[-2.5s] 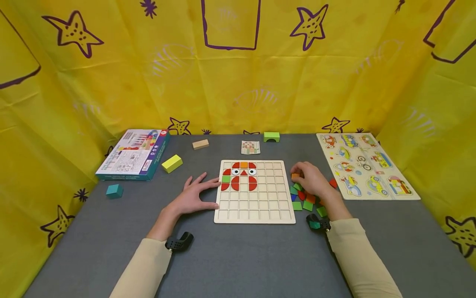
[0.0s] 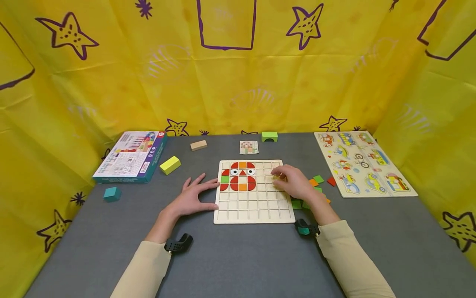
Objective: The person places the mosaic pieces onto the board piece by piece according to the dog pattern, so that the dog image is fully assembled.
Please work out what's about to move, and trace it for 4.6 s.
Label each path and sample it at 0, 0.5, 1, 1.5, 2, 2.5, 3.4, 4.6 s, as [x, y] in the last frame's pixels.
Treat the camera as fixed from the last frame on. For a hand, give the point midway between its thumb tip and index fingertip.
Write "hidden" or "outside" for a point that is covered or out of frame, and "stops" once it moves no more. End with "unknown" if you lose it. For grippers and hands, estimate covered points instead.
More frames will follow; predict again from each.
green square tile: [297, 185] [297, 185] [297, 185] [276, 186] [251, 192] [243, 193] stops
right hand: [270, 179] [294, 182] [294, 185] [273, 184] [248, 191] [239, 192] [243, 192] [288, 191]

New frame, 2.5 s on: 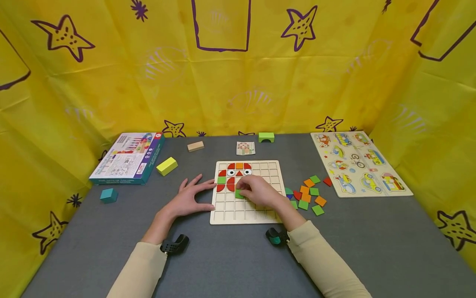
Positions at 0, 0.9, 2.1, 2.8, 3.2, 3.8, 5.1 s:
dark green quarter-circle tile: [289, 191] [289, 191] [288, 190] [284, 188] [273, 189] [289, 186] [288, 185]
right hand: [235, 193] [239, 192] [284, 191] [281, 187] [271, 186] [285, 183] [313, 179]

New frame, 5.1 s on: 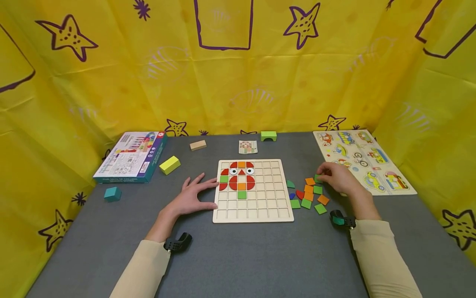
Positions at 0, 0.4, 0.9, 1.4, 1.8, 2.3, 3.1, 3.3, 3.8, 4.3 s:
green square tile: [318, 178] [296, 177] [254, 193] [242, 203] stops
green square tile: [295, 204] [295, 204] [295, 204] [295, 204] [295, 204] [295, 204] [295, 204] [294, 203] [281, 198] [250, 202]
right hand: [315, 177] [294, 177] [251, 191] [238, 203] [249, 197] [286, 193] [290, 206] [291, 205] [277, 196] [247, 202]

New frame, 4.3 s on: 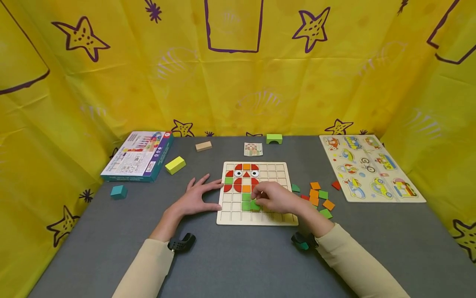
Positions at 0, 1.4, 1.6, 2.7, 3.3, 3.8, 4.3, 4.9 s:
green square tile: [255, 204] [246, 216] stops
green square tile: [324, 195] [324, 195] [324, 194] [324, 194] [315, 190] [305, 186] stops
orange square tile: [315, 185] [315, 185] [315, 185] [315, 185] [315, 185] [315, 185] [315, 184] [291, 182]
right hand: [252, 204] [275, 197] [294, 192] [319, 194] [313, 189] [306, 184] [313, 186] [290, 181]

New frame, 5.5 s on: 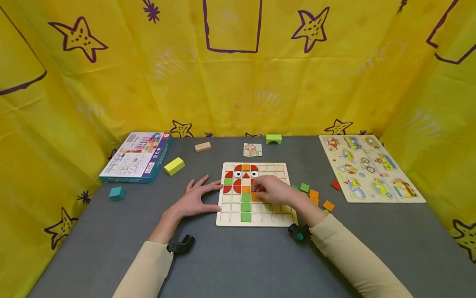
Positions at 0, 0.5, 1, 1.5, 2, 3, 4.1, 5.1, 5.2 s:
orange square tile: [314, 195] [314, 195] [314, 195] [313, 194] [313, 191] [256, 205] stops
right hand: [252, 196] [257, 194] [297, 182] [310, 196] [310, 190] [253, 204] [292, 196] [311, 202] [310, 201]

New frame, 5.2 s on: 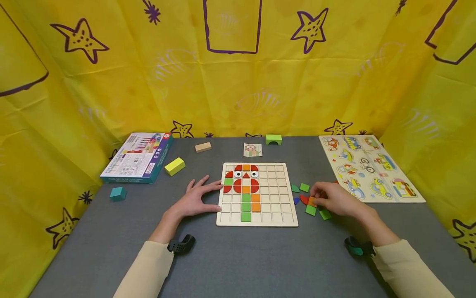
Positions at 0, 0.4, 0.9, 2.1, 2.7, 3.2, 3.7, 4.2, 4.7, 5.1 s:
orange square tile: [313, 201] [297, 195] [269, 196] [265, 198] stops
orange square tile: [328, 205] [328, 205] [328, 205] hidden [328, 205] [328, 205] [328, 206] [322, 197] [306, 196] [283, 200]
right hand: [310, 201] [295, 195] [266, 195] [303, 194] [321, 206] [326, 209] [325, 208] [319, 197] [304, 196] [280, 200]

